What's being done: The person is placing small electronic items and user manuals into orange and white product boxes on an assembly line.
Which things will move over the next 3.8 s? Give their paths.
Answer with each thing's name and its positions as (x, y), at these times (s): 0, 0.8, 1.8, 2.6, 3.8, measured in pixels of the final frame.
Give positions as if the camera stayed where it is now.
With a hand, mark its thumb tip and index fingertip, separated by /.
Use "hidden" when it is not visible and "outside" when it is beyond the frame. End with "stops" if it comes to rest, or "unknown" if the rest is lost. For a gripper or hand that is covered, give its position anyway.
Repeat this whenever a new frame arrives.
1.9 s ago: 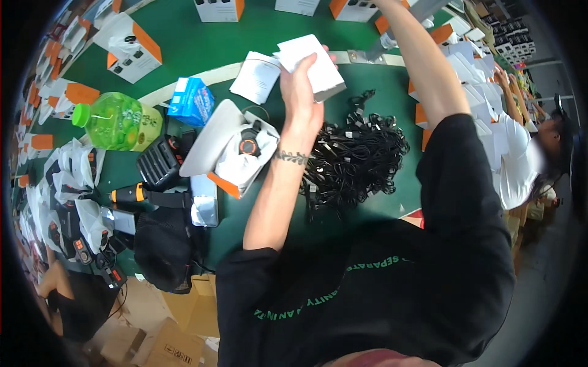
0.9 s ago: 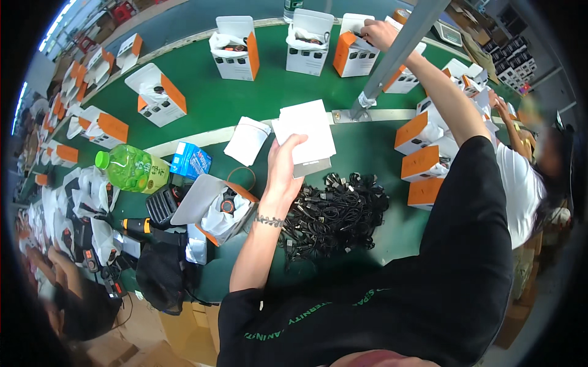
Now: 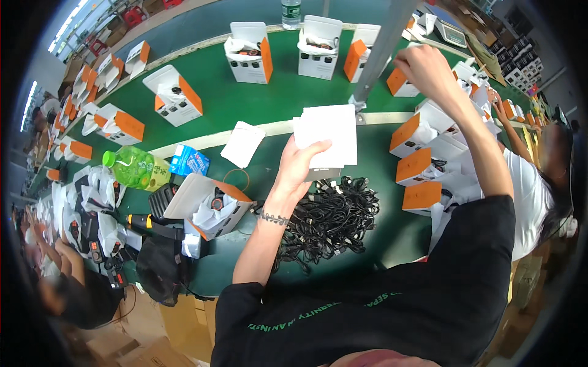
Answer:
stack of user manuals: (326, 139) (315, 136) (291, 124) (292, 119) (337, 147)
left hand: (328, 142)/(325, 127) (318, 128)/(325, 117) (282, 118)/(293, 112) (283, 116)/(295, 101) (350, 140)/(354, 129)
right hand: (400, 61)/(403, 63) (394, 23)/(394, 17) (399, 147)/(390, 139) (429, 122)/(425, 118) (443, 83)/(440, 76)

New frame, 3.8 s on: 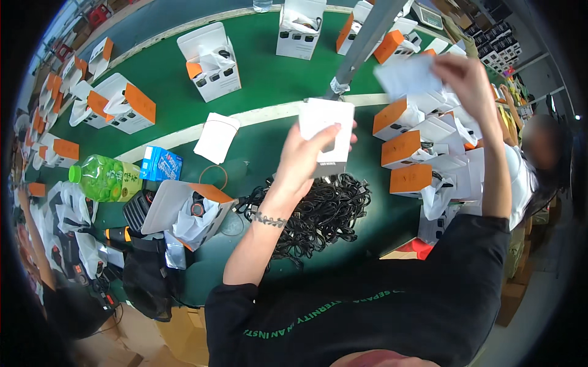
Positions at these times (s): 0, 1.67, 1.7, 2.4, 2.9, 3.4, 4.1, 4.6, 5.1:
stack of user manuals: (325, 135) (265, 116) (264, 117) (256, 114) (267, 112) (327, 126) (270, 120) (271, 116) (271, 85)
orange and white product box: (210, 64) (210, 64) (210, 64) (210, 64) (210, 64) (210, 64) (210, 64) (210, 64) (325, 51)
white user manual: hidden hidden hidden hidden hidden hidden (318, 12) (329, 25) (326, 36)
left hand: (340, 127)/(342, 114) (260, 108)/(267, 95) (262, 105)/(269, 93) (248, 111)/(254, 87) (260, 109)/(274, 90) (332, 128)/(326, 106) (270, 112)/(271, 95) (272, 107)/(275, 92) (294, 91)/(271, 71)
right hand: (435, 69)/(431, 61) (361, 30)/(359, 28) (377, 35)/(373, 32) (390, 118)/(385, 106) (356, 15)/(355, 14) (404, 77)/(400, 70) (348, 9)/(347, 2) (339, 16)/(332, 12) (334, 39)/(323, 34)

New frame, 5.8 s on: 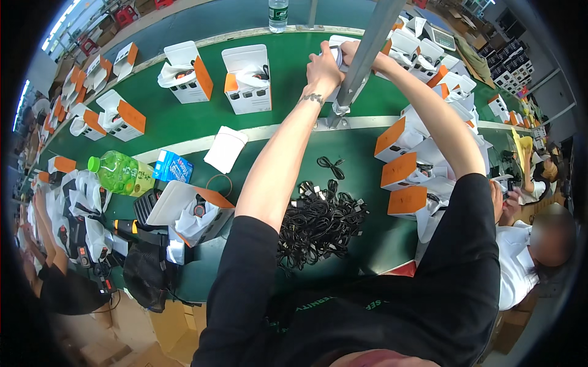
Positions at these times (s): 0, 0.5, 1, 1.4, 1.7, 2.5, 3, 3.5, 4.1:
stack of user manuals: (337, 55) (340, 62) hidden hidden hidden (357, 61) (316, 24) (196, 120) (175, 116)
orange and white product box: (351, 73) (361, 76) (372, 83) (357, 87) (361, 90) (380, 86) (386, 86) stops
left hand: (347, 74)/(324, 44) (350, 66)/(329, 48) (354, 61)/(347, 51) (352, 66)/(344, 56) (353, 70)/(353, 55) (363, 74)/(360, 53) (325, 17)/(324, 6) (198, 108)/(172, 81) (173, 105)/(162, 78)
right hand: (342, 58)/(343, 55) (346, 61)/(345, 58) (358, 60)/(352, 56) (359, 63)/(352, 56) (367, 64)/(359, 58) (381, 71)/(382, 70) (388, 60)/(387, 60) (401, 60)/(399, 58) (408, 73)/(404, 66)

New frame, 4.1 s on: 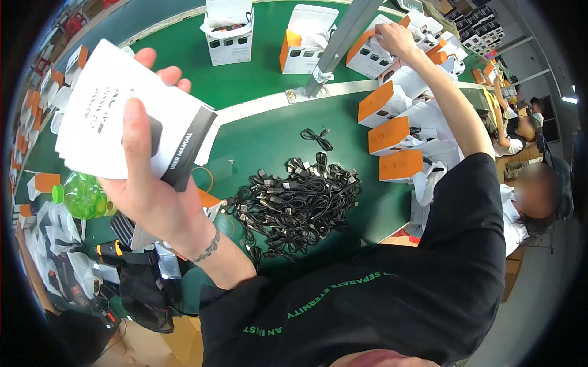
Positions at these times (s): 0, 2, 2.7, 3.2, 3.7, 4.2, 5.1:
stack of user manuals: (136, 115) (176, 98) (205, 95) (316, 97) (258, 82) (245, 81) (112, 152)
orange and white product box: hidden (113, 81) (113, 81) (113, 81) (113, 81) (113, 81) (282, 111)
white user manual: hidden hidden hidden (420, 42) (377, 29) (379, 27) hidden
left hand: (131, 100)/(113, 68) (175, 106)/(188, 46) (209, 105)/(180, 64) (335, 93)/(326, 69) (269, 74)/(257, 48) (258, 69)/(247, 43) (83, 149)/(79, 81)
right hand: (383, 38)/(378, 31) (309, 81)/(306, 74) (288, 72)/(281, 2) (449, 44)/(445, 35) (390, 24)/(390, 23) (388, 31)/(387, 24) (304, 86)/(296, 80)

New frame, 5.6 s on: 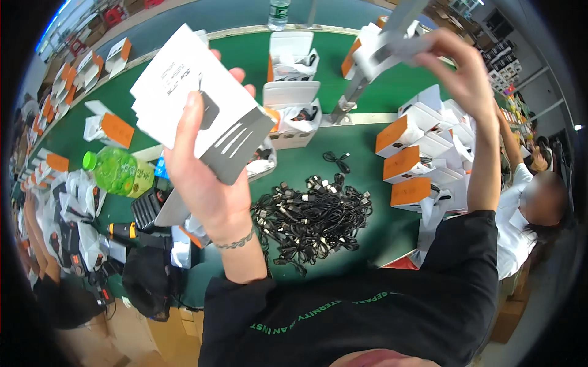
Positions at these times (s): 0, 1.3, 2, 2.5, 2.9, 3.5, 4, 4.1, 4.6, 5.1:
stack of user manuals: (200, 103) (208, 105) (246, 122) (279, 97) (339, 119) (364, 137) (318, 118) (311, 113) (301, 116) (291, 106)
left hand: (191, 93)/(194, 60) (198, 95)/(192, 76) (206, 99)/(214, 63) (255, 86)/(271, 58) (342, 122)/(345, 97) (381, 133)/(378, 117) (317, 113)/(318, 86) (307, 107)/(313, 81) (290, 92)/(295, 92) (277, 87)/(284, 78)
right hand: (422, 58)/(416, 47) (388, 52)/(388, 48) (360, 143)/(363, 136) (416, 63)/(415, 59) (407, 59)/(403, 58) (431, 79)/(427, 72) (379, 54)/(377, 51) (372, 59)/(371, 57) (383, 139)/(378, 135) (378, 148)/(377, 144)

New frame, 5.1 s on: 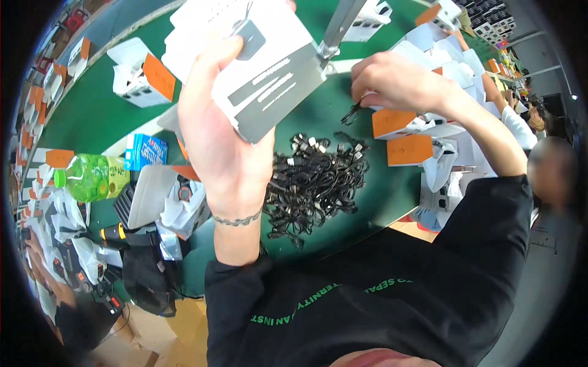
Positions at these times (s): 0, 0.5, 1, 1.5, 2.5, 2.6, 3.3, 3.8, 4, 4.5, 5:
stack of user manuals: (248, 60) (287, 52) (356, 80) (313, 78) (247, 69) (245, 67) (257, 51) (343, 66) (294, 53) (98, 156) (93, 159)
white user manual: hidden hidden (396, 83) outside hidden hidden hidden hidden hidden hidden hidden
white user manual: hidden hidden hidden hidden hidden hidden hidden (384, 66) (375, 22) (250, 14) hidden
left hand: (225, 40)/(234, 27) (295, 55)/(283, 35) (377, 85)/(358, 57) (310, 75)/(319, 45) (215, 49)/(224, 20) (213, 50)/(223, 19) (247, 46)/(256, 13) (364, 79)/(343, 43) (336, 52)/(303, 21) (60, 168)/(66, 112) (60, 180)/(55, 109)
right hand: (369, 100)/(367, 96) (377, 8)/(376, 8) (415, 54)/(406, 38) outside (357, 141)/(358, 140) (356, 142)/(356, 140) outside (414, 38)/(408, 26) (412, 14)/outside outside (252, 9)/(254, 7)

